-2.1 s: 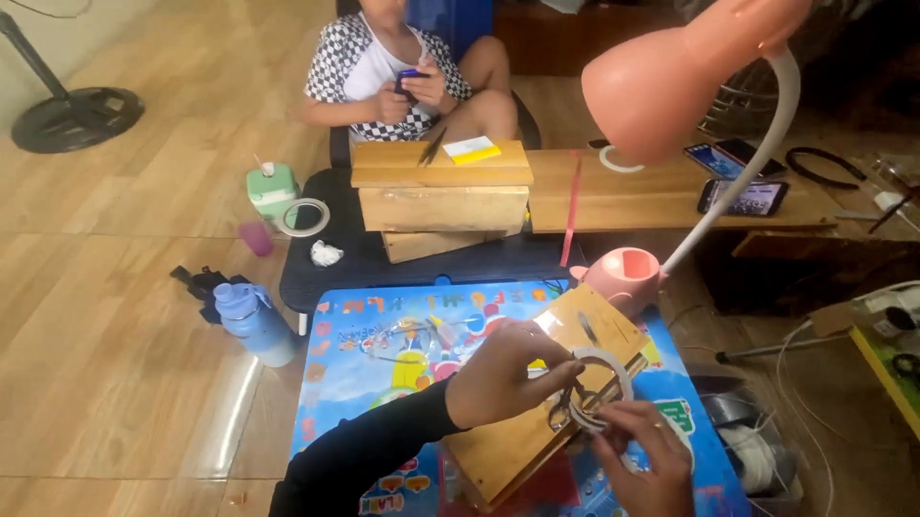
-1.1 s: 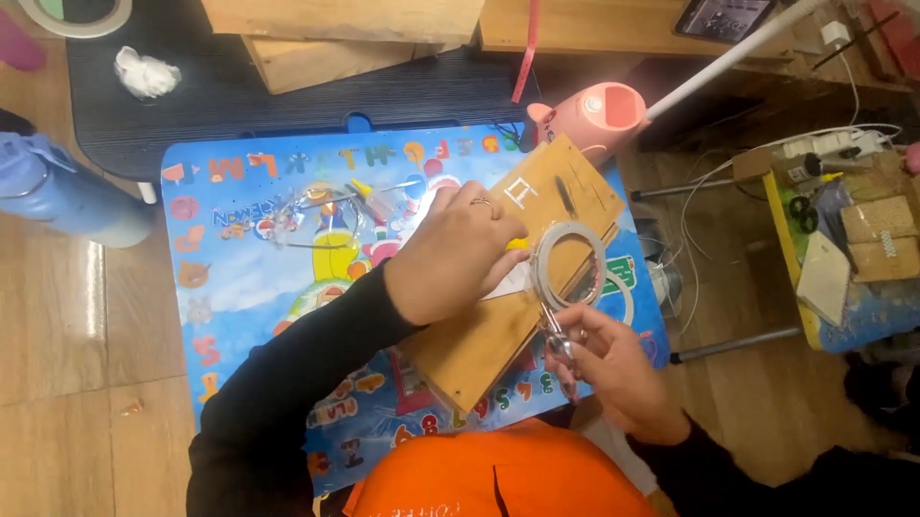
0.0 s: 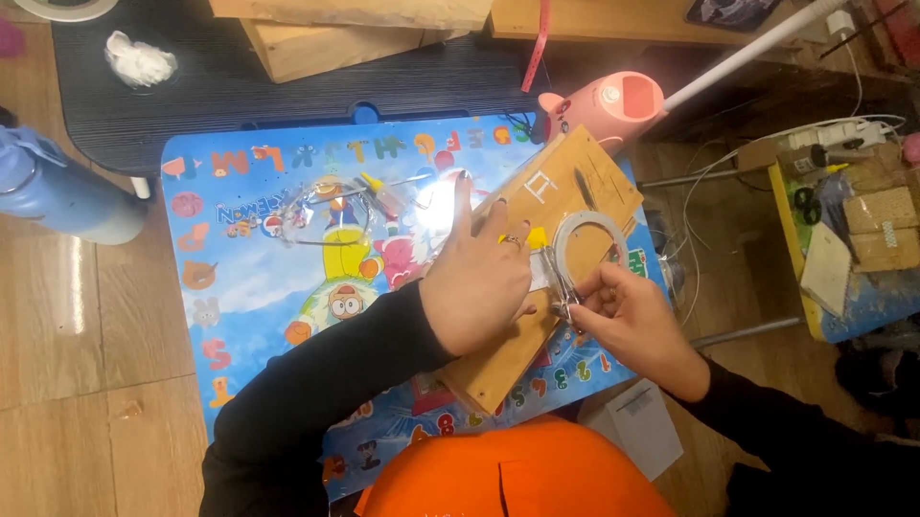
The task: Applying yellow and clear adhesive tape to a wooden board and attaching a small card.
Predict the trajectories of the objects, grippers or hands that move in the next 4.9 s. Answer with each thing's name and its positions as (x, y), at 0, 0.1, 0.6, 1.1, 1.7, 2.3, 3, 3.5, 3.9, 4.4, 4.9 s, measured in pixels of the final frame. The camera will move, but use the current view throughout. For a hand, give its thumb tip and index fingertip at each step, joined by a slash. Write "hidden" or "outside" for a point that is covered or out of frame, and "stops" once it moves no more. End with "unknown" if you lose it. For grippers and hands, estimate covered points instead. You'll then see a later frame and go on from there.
thin grey tape roll: (586, 251) (586, 251) (586, 251) (586, 251) (586, 251) (613, 269) (618, 260) (698, 224) (648, 288) (579, 320) (579, 320)
small silver scissors: (568, 299) (568, 297) (571, 303) (603, 305) (615, 303) (631, 309) (661, 319) (661, 319) (661, 319) hidden hidden
left hand: (532, 299)/(513, 264) (530, 300)/(513, 263) (540, 303)/(526, 250) (554, 305)/(541, 245) (551, 302)/(536, 248) (548, 276)/(581, 223) (519, 301)/(510, 236) (573, 317)/(562, 246) (484, 266)/(483, 233) (446, 268)/(440, 258) (438, 276)/(433, 257)
right hand: (573, 315)/(576, 296) (573, 314)/(576, 295) (579, 306)/(574, 298) (611, 306)/(599, 303) (617, 315)/(628, 306) (649, 288)/(657, 280) (667, 266)/(673, 252) (780, 254)/(813, 232) (725, 305)/(718, 274) (613, 288)/(609, 263) (527, 248)/(522, 232)

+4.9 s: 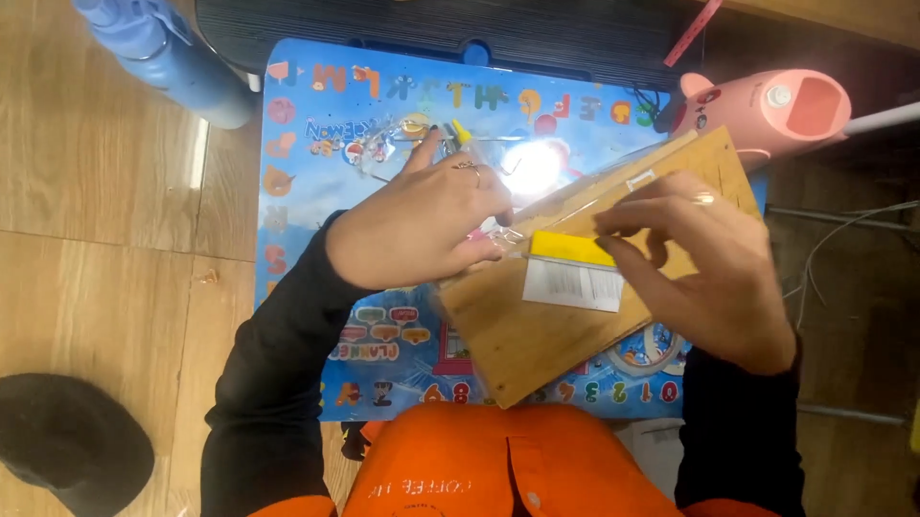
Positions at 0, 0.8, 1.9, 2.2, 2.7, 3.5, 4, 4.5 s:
narrow tape strip with false lashes: (572, 267) (572, 267) hidden hidden hidden (524, 253) (517, 259) (527, 268)
left hand: (492, 245)/(494, 223) (536, 284)/(556, 217) (493, 241)/(484, 199) (499, 248)/(502, 160) (496, 244)/(497, 163) (495, 242)/(492, 178) (487, 252)/(476, 162) (490, 240)/(504, 166)
right hand: (605, 244)/(605, 224) (703, 320)/(710, 302) (517, 245)/(492, 216) (519, 247)/(508, 218) (505, 246)/(481, 211) (523, 247)/(509, 225) (509, 260)/(485, 215) (513, 256)/(506, 200)

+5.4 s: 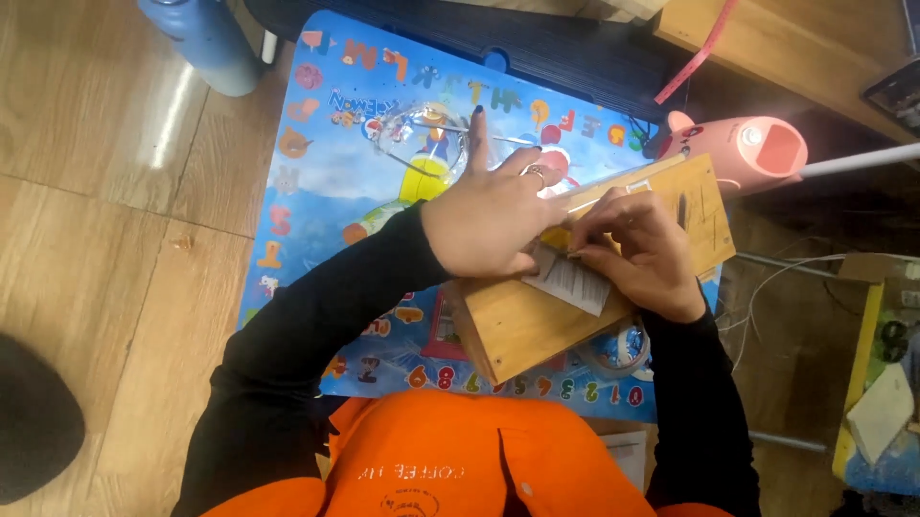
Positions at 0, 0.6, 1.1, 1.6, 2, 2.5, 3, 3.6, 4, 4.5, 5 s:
narrow tape strip with false lashes: (572, 261) (614, 276) (728, 282) (687, 241) (742, 211) (662, 334) (685, 465) outside (654, 499) (636, 463) (633, 452)
left hand: (533, 257)/(561, 214) (545, 245)/(555, 222) (542, 231)/(558, 180) (674, 272)/(698, 229) (687, 233)/(698, 216) (672, 339)/(708, 337) (671, 493)/(688, 487) outside (639, 496)/(636, 493) (621, 473)/(608, 470) (628, 458)/(613, 456)
right hand: (579, 251)/(596, 223) (611, 252)/(657, 251) (759, 254)/(891, 236) (692, 238)/(782, 223) (729, 258)/(835, 207) (621, 377)/(653, 347) (674, 508)/(692, 499) outside (666, 506)/(677, 505) (654, 466)/(660, 457) (645, 450)/(655, 454)

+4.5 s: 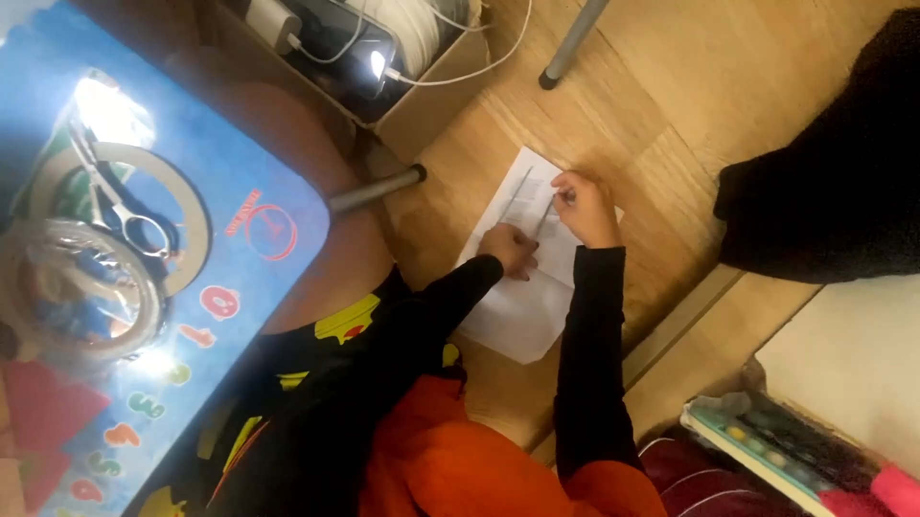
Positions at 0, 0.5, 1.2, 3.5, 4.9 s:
left hand: (535, 246)/(531, 251) (511, 233)/(500, 246) (488, 262)/(482, 245) outside outside
right hand: (558, 198)/(553, 183) (550, 187)/(564, 176) (561, 162)/(565, 161) outside outside

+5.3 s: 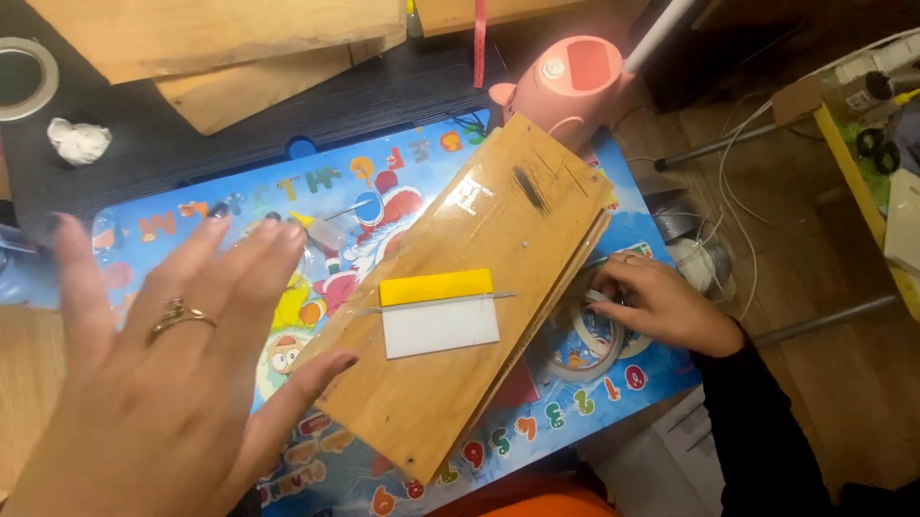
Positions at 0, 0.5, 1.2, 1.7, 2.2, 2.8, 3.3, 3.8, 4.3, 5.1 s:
thin grey tape roll: (582, 337) (577, 351) hidden hidden (574, 369) (578, 371) (587, 266) (512, 226) (542, 195) (460, 210)
left hand: (345, 366)/(289, 234) (483, 364)/(469, 287) (465, 379)/(439, 293) (474, 361)/(437, 301) (469, 375)/(459, 283) (460, 398)/(451, 298) (486, 372)/(516, 262) (400, 253)/(421, 233) (358, 208)/(379, 161) (365, 200)/(399, 172)
right hand: (601, 313)/(601, 301) (606, 339)/(600, 331) (509, 370)/(506, 310) (499, 375)/(503, 322) (561, 370)/(570, 314) (569, 368)/(578, 319) (654, 251)/(675, 218) (584, 234)/(605, 211) (614, 260)/(623, 261) (558, 226)/(557, 193)

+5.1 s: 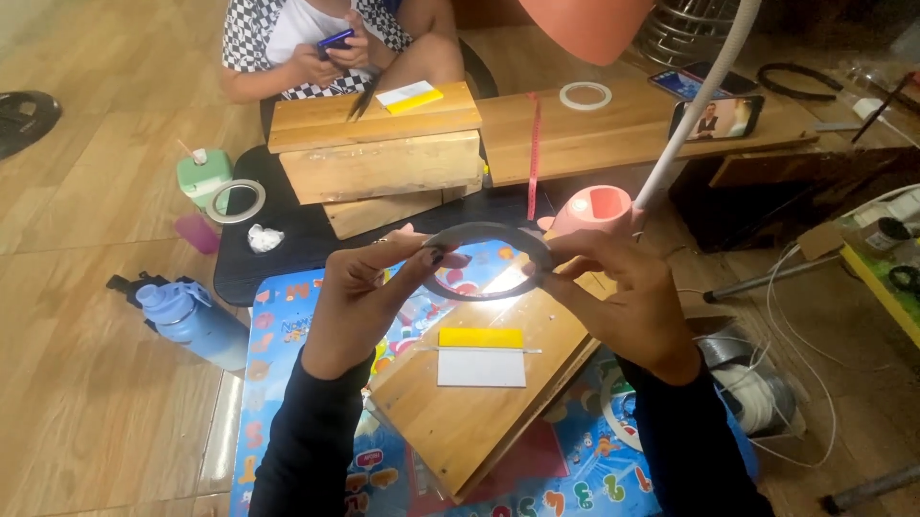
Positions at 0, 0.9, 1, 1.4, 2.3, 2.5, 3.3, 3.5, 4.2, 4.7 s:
thin grey tape roll: (483, 261) (492, 264) (493, 266) (469, 283) (494, 274) (496, 273) (485, 283) (473, 283) (455, 282) (465, 291)
left hand: (436, 259)/(454, 244) (447, 270)/(409, 243) (451, 273)/(420, 242) (457, 289)/(452, 276) (474, 282)/(446, 280) (468, 279)/(451, 275) (445, 284)/(442, 283) (431, 265)/(423, 271) (281, 235)/(277, 236) (186, 267)/(173, 247)
right hand: (546, 278)/(539, 256) (550, 280)/(551, 258) (551, 280)/(552, 258) (532, 290)/(526, 257) (541, 274)/(539, 255) (538, 270)/(539, 255) (526, 292)/(530, 278) (523, 302)/(522, 284) (513, 313)/(521, 292) (518, 318)/(529, 288)

